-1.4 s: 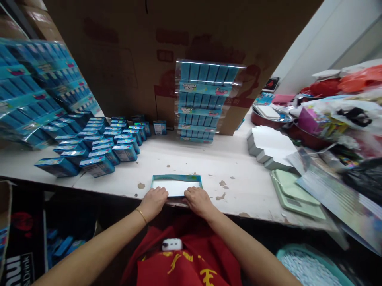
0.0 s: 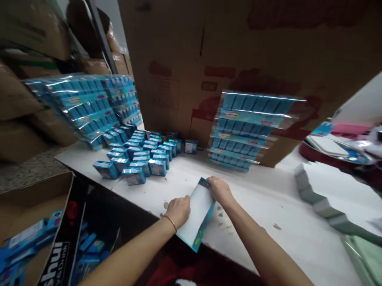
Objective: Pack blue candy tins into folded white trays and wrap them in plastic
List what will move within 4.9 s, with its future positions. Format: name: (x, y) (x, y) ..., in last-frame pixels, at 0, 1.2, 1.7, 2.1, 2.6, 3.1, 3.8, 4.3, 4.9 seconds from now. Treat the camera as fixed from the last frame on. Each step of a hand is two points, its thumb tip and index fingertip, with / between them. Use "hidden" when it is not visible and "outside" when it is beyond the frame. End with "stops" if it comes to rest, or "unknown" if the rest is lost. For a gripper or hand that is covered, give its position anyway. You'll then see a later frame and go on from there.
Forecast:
pair of blue candy tins: (159, 164) (155, 165) (181, 168) (197, 182) (199, 176) stops
pair of blue candy tins: (136, 173) (136, 173) (135, 175) (155, 188) (199, 193) (189, 195) (196, 194) (197, 191) (197, 191)
pair of blue candy tins: (141, 157) (141, 157) (141, 157) (141, 157) (141, 157) (141, 157) (146, 161) (149, 171) (196, 215)
left hand: (187, 205)/(189, 203) (137, 176)/(131, 164) (138, 179)/(130, 168) (155, 196)/(152, 175) (198, 207)/(194, 180) (171, 196)/(168, 175) (148, 164)/(150, 154) (151, 178)/(151, 162) (196, 231)/(205, 205)
right hand: (212, 187)/(208, 186) (152, 175)/(156, 155) (177, 175)/(180, 153) (195, 187)/(196, 168) (204, 187)/(204, 169) (185, 202)/(185, 184) (195, 202)/(186, 188) (218, 211)/(214, 200) (206, 230)/(204, 216)

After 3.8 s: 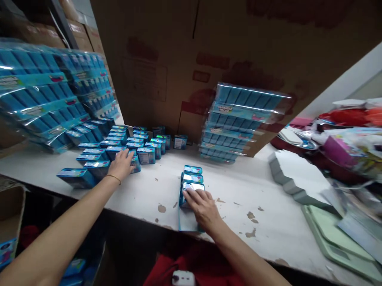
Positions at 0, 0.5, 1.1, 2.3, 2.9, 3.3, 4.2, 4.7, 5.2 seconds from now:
blue and white cardboard tray: (189, 216) (189, 216) (195, 215) (195, 207) stops
pair of blue candy tins: (131, 162) (137, 174) (199, 217) (191, 213) (196, 216) (195, 213) (199, 217) stops
clear plastic bag: hidden hidden hidden hidden hidden hidden outside (306, 214) (248, 219)
left hand: (134, 165)/(135, 153) (142, 183)/(140, 164) (200, 233)/(208, 205) (188, 229)/(179, 205) (192, 228)/(194, 220) (189, 234)/(191, 224) unknown
right hand: (194, 201)/(184, 189) (222, 209)/(216, 198) (207, 228)/(203, 213) (203, 229)/(196, 221) (212, 232)/(207, 227) (210, 236)/(203, 227) outside (298, 231)/(288, 231) (265, 255)/(258, 243)

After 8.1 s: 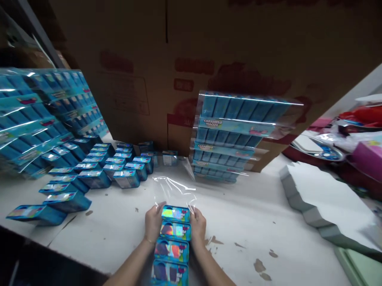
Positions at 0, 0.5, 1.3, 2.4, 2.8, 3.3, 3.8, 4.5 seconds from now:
blue and white cardboard tray: (171, 258) (171, 258) (171, 258) (171, 258) outside outside (168, 260) (165, 249)
pair of blue candy tins: (175, 222) (175, 222) (175, 222) (175, 222) (172, 260) (171, 249) (170, 223) (168, 212)
pair of blue candy tins: (171, 261) (171, 261) (171, 261) (171, 261) outside outside (169, 250) (165, 237)
pair of blue candy tins: outside outside outside outside outside outside outside (161, 271)
clear plastic bag: (174, 183) (178, 195) (180, 211) (173, 253) (169, 273) (169, 270) (168, 238) (167, 231)
left hand: (165, 205)/(167, 203) (165, 216)/(168, 210) (161, 236)/(166, 232) unknown
right hand: (192, 207)/(189, 206) (197, 222)/(191, 219) (195, 253)/(190, 240) outside outside outside outside outside

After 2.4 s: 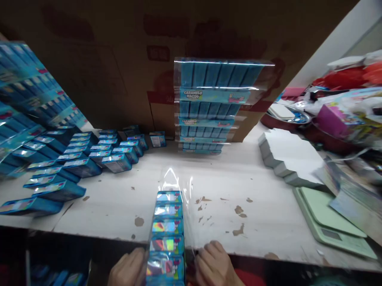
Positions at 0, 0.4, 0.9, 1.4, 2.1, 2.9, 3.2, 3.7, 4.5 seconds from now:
blue and white cardboard tray: (167, 242) (167, 264) (168, 248) (166, 225) (162, 218) (138, 224) (158, 134) (218, 106) (198, 166)
pair of blue candy tins: (169, 204) (167, 218) (164, 210) (162, 191) (160, 182) (155, 189) (206, 97) (270, 69) (218, 154)
pair of blue candy tins: (167, 236) (167, 253) (166, 241) (164, 212) (160, 202) (131, 205) (158, 100) (214, 67) (204, 154)
pair of blue candy tins: (165, 273) outside (169, 285) (165, 241) (160, 230) (105, 224) (105, 105) (156, 65) (189, 153)
clear plastic bag: (170, 214) (168, 231) (168, 231) (164, 211) (161, 206) (132, 205) (154, 94) (219, 44) (199, 155)
right hand: (198, 259)/(200, 267) (192, 281)/outside outside (187, 280)/(189, 285) outside (159, 170)/(165, 172) (243, 18)/(247, 39) outside (284, 166)/(288, 160)

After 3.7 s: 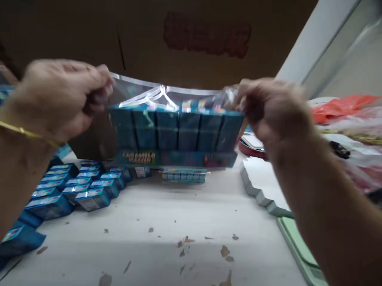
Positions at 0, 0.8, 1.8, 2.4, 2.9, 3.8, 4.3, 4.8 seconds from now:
blue and white cardboard tray: (176, 159) (187, 219) stops
pair of blue candy tins: (220, 127) (203, 186) stops
pair of blue candy tins: (178, 127) (189, 186) stops
pair of blue candy tins: (135, 127) (174, 186) stops
clear plastic bag: (175, 119) (188, 201) stops
white cardboard tray blank: hidden hidden (204, 235) outside outside (148, 280) (146, 269) (146, 263)
left hand: (114, 75)/(117, 89) (162, 198)/(156, 191) outside outside outside outside outside outside
right hand: (251, 81)/(241, 100) (262, 197)/(264, 190) outside outside outside outside outside outside

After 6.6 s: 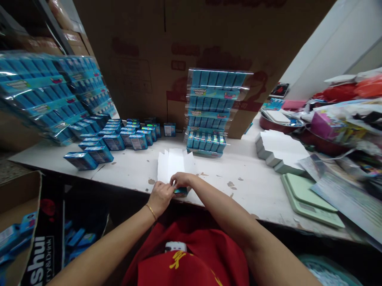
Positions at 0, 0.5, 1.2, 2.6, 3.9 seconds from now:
white cardboard tray blank: (175, 168) (175, 170) (176, 169) (169, 174) (169, 173)
left hand: (175, 193)/(173, 191) (175, 192)/(172, 195) (170, 192)/(172, 196) (152, 194)/(154, 193) (165, 193)/(167, 196)
right hand: (175, 190)/(170, 187) (182, 194)/(183, 195) (181, 192)/(182, 193) (183, 194)/(180, 194) (170, 192)/(171, 190)

